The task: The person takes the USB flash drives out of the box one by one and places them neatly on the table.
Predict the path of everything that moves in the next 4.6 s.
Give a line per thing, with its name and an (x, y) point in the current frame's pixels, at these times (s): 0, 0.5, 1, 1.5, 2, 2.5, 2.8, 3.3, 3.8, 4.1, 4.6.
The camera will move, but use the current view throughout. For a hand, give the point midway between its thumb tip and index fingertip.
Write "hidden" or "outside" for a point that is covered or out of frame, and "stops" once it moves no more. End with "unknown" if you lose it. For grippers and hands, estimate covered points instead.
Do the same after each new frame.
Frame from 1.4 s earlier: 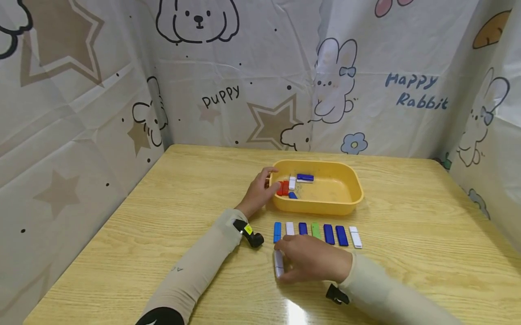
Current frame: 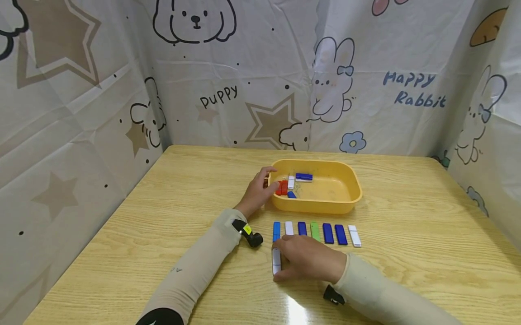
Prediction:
right hand: (268, 261) (268, 260) (268, 261) (268, 246) (282, 210) (291, 182) (295, 179) (294, 182) (297, 189) stops

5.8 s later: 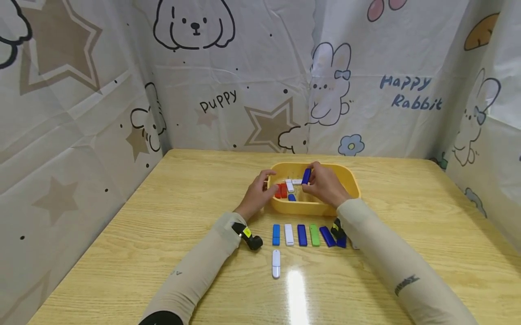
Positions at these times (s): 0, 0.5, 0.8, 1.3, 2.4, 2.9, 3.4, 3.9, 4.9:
dark blue USB flash drive: (306, 176) (303, 174) (301, 194) (296, 222) (291, 263) stops
right hand: (297, 178) (294, 176) (293, 194) (288, 222) (283, 261) (285, 262) (284, 262) (284, 262) (293, 208)

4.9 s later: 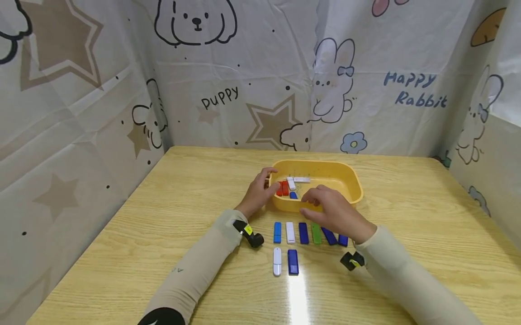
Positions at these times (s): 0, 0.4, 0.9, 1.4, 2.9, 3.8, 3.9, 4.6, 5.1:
blue rounded USB flash drive: (293, 195) (293, 195) (293, 196) (294, 197) hidden (300, 180) (299, 176) (302, 181) (305, 212)
right hand: (294, 206) (288, 190) (285, 189) (283, 191) (284, 197) (289, 175) (289, 173) (292, 181) (294, 213)

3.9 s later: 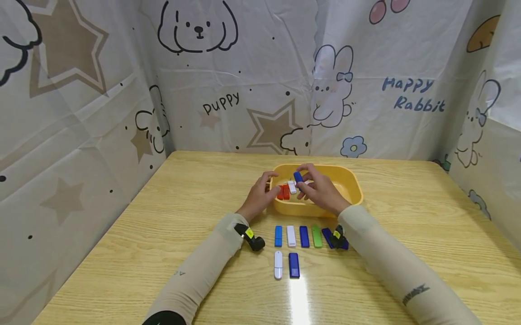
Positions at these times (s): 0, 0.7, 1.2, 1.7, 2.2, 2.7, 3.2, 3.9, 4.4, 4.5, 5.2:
blue rounded USB flash drive: (299, 180) (302, 184) (305, 214) (308, 254) (309, 263) stops
right hand: (289, 177) (292, 184) (294, 215) (297, 252) (298, 261) (298, 261) (297, 261) (296, 262) (297, 248) (297, 240) (299, 187)

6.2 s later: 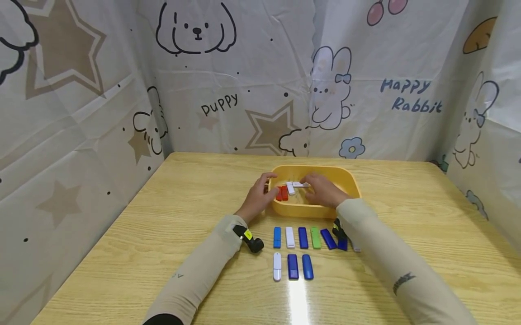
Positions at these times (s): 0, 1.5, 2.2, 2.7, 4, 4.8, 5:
white rectangular USB flash drive: (301, 185) (306, 192) (308, 191) (309, 194) (311, 204) (319, 252) (322, 259)
right hand: (296, 187) (301, 192) (299, 193) (300, 197) (304, 206) (312, 250) (314, 256)

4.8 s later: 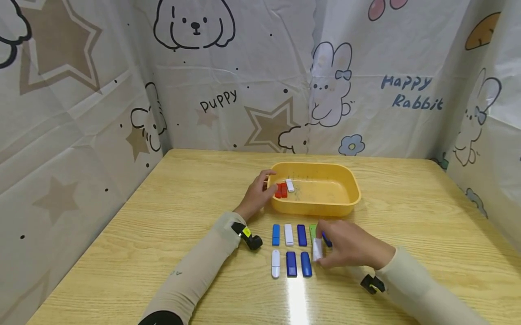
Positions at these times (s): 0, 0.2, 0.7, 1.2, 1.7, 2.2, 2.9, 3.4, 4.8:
white rectangular USB flash drive: (317, 250) (321, 257) (321, 261) stops
right hand: (310, 248) (313, 254) (313, 258) (313, 258) (313, 259) (313, 259) (312, 261) (308, 231) (284, 186)

